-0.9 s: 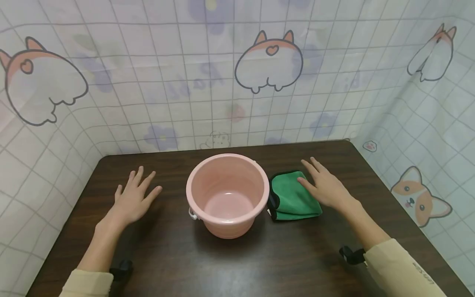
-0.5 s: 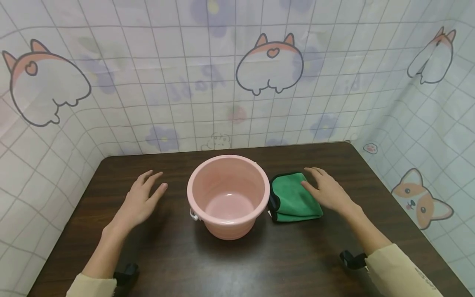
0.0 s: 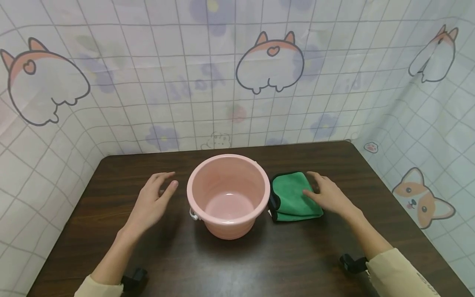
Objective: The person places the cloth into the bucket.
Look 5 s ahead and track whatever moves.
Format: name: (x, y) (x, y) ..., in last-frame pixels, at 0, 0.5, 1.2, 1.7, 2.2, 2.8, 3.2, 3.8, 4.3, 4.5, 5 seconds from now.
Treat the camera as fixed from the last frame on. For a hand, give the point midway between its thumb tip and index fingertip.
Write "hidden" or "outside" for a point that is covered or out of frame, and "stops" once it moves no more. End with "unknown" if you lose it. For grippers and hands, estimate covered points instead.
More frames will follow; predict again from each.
green cloth with black trim: (295, 196) (295, 196) (295, 197) (294, 195) (293, 194) (292, 188) (295, 178) (296, 162) (295, 153) (295, 151) (290, 141)
left hand: (179, 177) (188, 174) (195, 179) stops
right hand: (301, 180) (300, 184) (299, 186) (299, 189) (295, 184) (294, 175) (296, 165) (299, 149) (300, 139) (299, 134) (297, 124)

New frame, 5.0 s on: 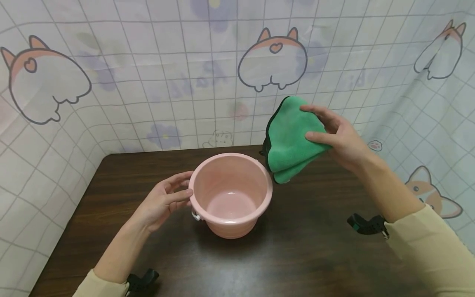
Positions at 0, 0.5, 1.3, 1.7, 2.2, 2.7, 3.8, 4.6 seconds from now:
green cloth with black trim: (293, 140) (288, 138) (271, 144) (261, 151) (252, 167) (248, 173) (239, 186) (237, 193)
right hand: (300, 122) (296, 118) (280, 123) (270, 131) (259, 150) (253, 159) (241, 178) (238, 187)

